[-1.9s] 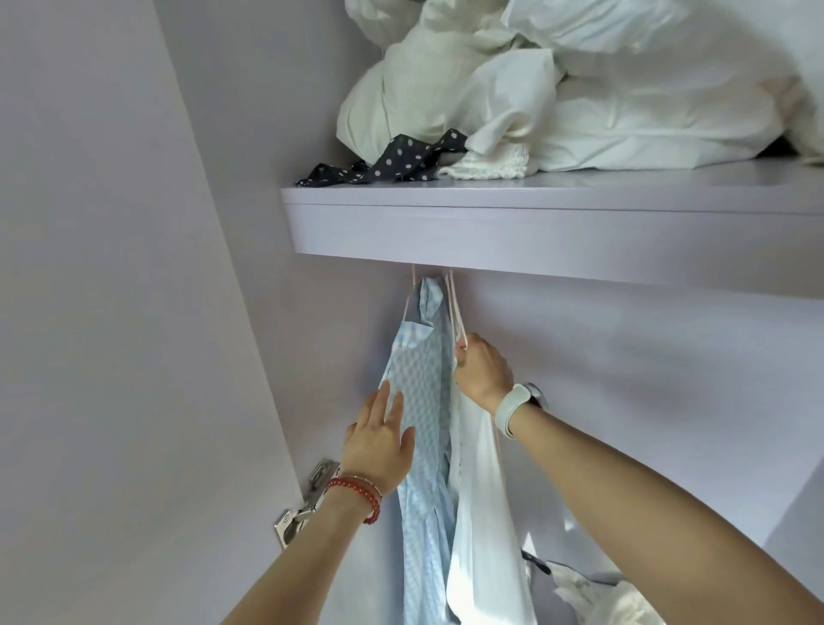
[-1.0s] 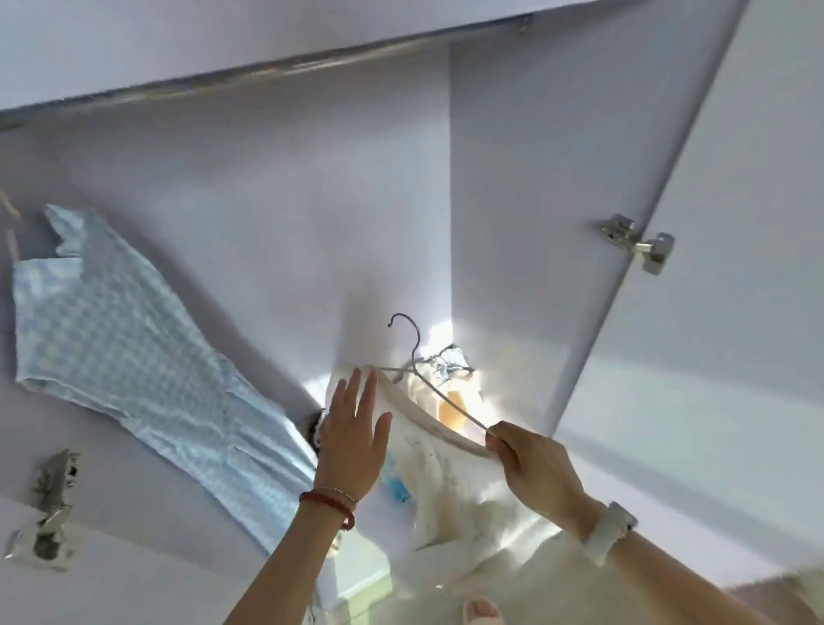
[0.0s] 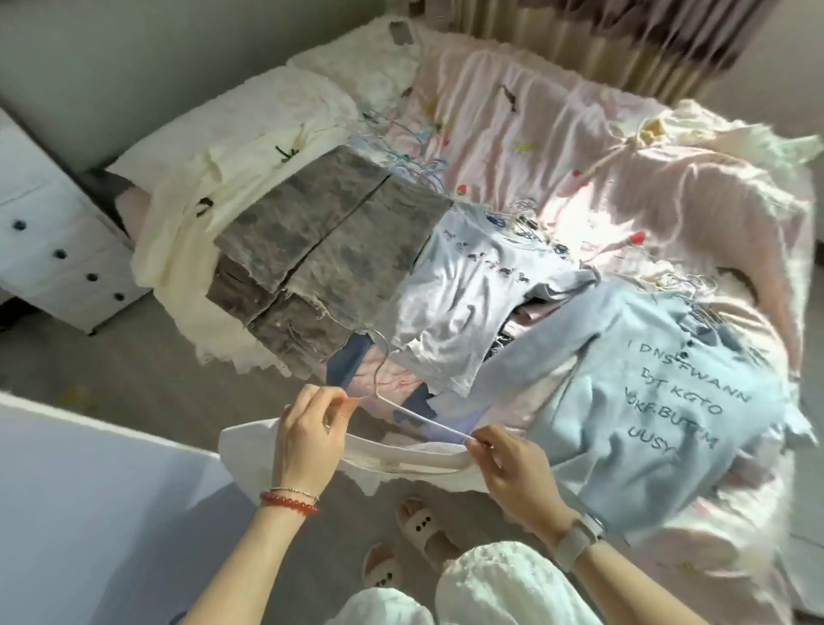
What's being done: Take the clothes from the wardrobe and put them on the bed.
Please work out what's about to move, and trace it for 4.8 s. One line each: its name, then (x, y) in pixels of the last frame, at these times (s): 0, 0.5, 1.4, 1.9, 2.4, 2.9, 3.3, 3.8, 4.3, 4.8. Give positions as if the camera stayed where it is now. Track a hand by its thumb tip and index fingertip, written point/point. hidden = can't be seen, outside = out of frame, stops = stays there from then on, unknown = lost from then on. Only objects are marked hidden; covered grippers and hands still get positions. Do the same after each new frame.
white sweatshirt on hanger: (386, 465) (681, 477) (769, 359) (725, 378) stops
left hand: (349, 404)/(344, 406) (722, 298)/(696, 299) (701, 283)/(703, 261) (417, 412)/(402, 393) outside unknown
right hand: (468, 440)/(471, 447) outside (779, 320)/(784, 308) (518, 356)/(500, 338) outside unknown

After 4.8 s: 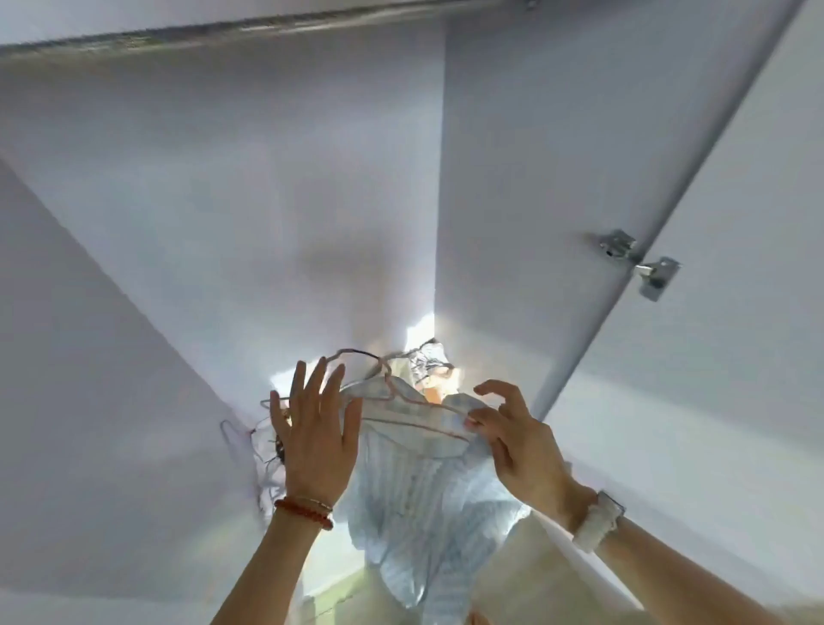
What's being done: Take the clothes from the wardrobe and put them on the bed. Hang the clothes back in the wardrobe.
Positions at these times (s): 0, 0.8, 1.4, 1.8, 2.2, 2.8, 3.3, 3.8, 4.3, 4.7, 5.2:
blue gingham dress on hanger: (418, 503) outside outside outside outside outside outside stops
left hand: (359, 389)/(350, 377) outside outside outside outside outside outside outside outside outside unknown
right hand: (485, 423)/(466, 421) outside outside unknown

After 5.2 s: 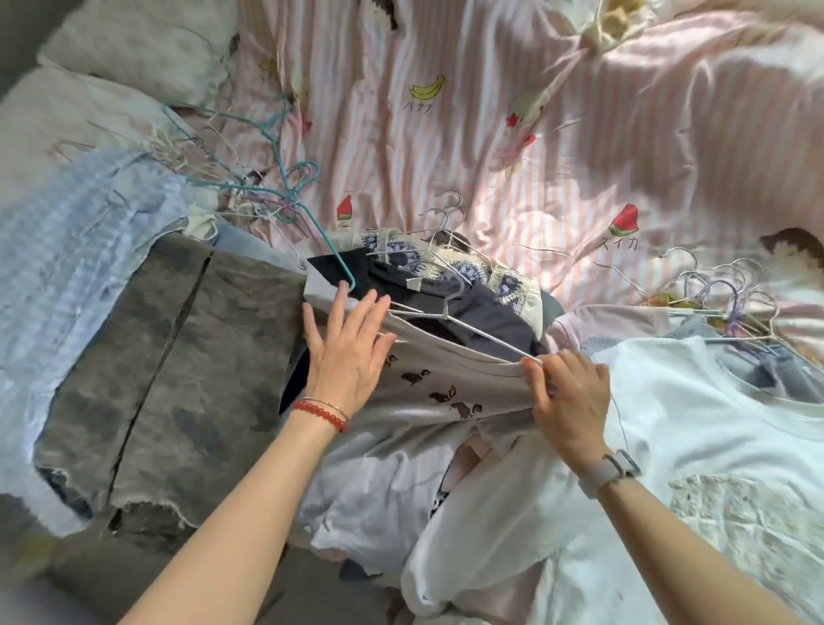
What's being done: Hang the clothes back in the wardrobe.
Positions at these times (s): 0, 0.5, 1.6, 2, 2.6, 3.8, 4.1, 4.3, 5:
grey printed T-shirt on hanger: (406, 419) (331, 534) outside hidden hidden hidden hidden hidden hidden
black polo shirt on hanger: (451, 309) (451, 309) (451, 309) (451, 309) (451, 309) (451, 309) (451, 309) (451, 309) (406, 412)
left hand: (387, 330)/(382, 292) (210, 572)/(219, 585) unknown
right hand: (531, 354)/(536, 372) (373, 451)/(381, 444) unknown

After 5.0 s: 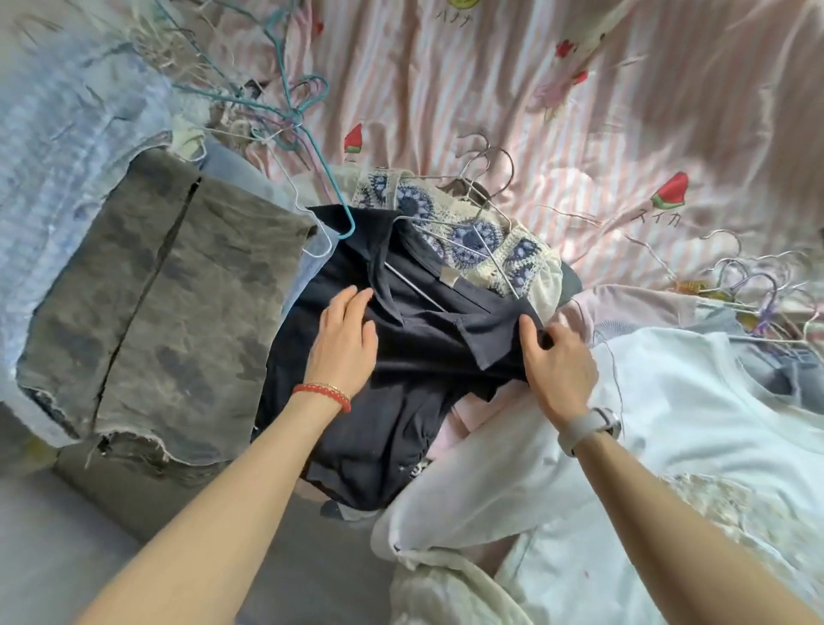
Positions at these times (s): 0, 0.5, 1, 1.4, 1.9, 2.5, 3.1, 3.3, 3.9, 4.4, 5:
black polo shirt on hanger: (399, 367) (382, 428) (242, 549) outside outside hidden hidden outside stops
blue and cream crochet cardigan on hanger: (457, 238) (457, 238) (457, 238) (457, 238) (457, 238) (457, 238) (457, 238) (457, 238) (457, 238) (457, 238) (395, 315)
left hand: (366, 319)/(364, 285) (350, 346)/(356, 349) outside outside unknown
right hand: (527, 316)/(542, 355) (533, 390)/(558, 409) (267, 540)/(272, 491) outside outside unknown

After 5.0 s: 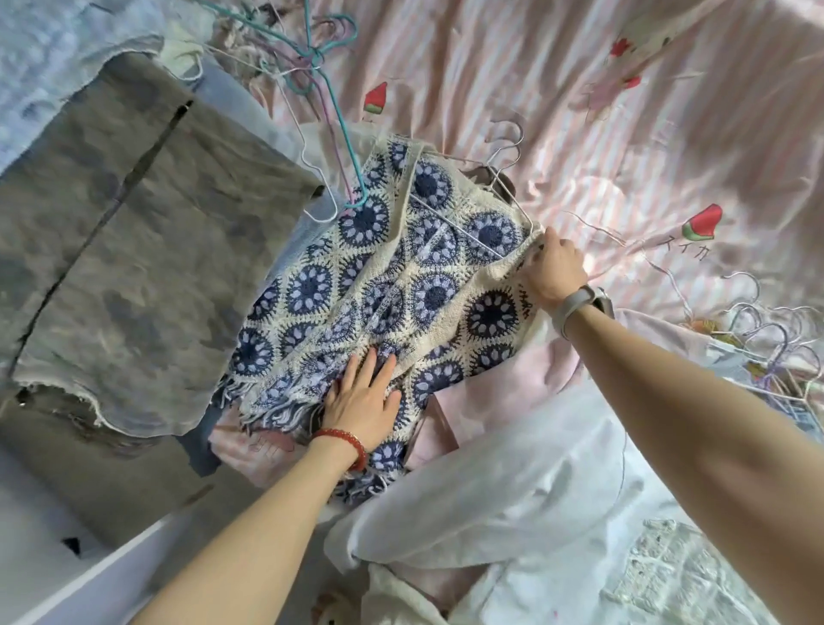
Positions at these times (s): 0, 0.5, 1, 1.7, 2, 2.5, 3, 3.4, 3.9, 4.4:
blue and cream crochet cardigan on hanger: (393, 303) (399, 312) (390, 339) (302, 423) outside outside outside hidden hidden hidden
left hand: (396, 386)/(391, 350) (368, 226)/(370, 189) (400, 192)/(392, 199) (36, 543)/(54, 536) outside unknown
right hand: (533, 254)/(540, 240) (534, 282)/(533, 294) (577, 319)/(568, 338) (356, 323)/(353, 320) outside unknown

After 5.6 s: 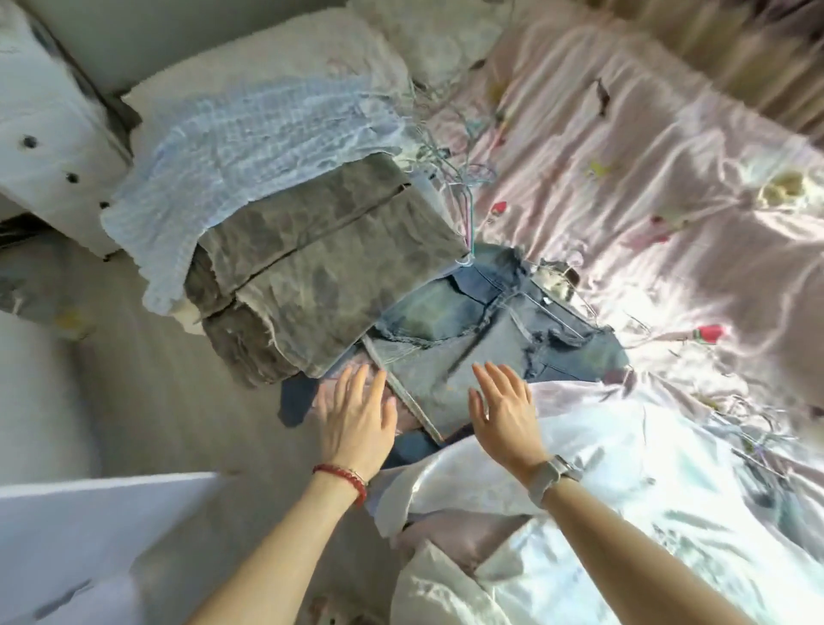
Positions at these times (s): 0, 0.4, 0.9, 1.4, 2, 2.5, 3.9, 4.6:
frayed denim jacket on hanger: (470, 348) (470, 348) (495, 325) (508, 343) (473, 368) (279, 437) hidden hidden
left hand: (389, 396)/(382, 365) (484, 368)/(478, 345) (490, 351)/(486, 328) (515, 270)/(515, 250) (460, 327)/(440, 330) outside unknown
right hand: (473, 392)/(477, 366) (559, 335)/(573, 315) (594, 312)/(600, 319) (625, 334)/(627, 361) (580, 308)/(577, 327) (254, 312)/(270, 313) unknown

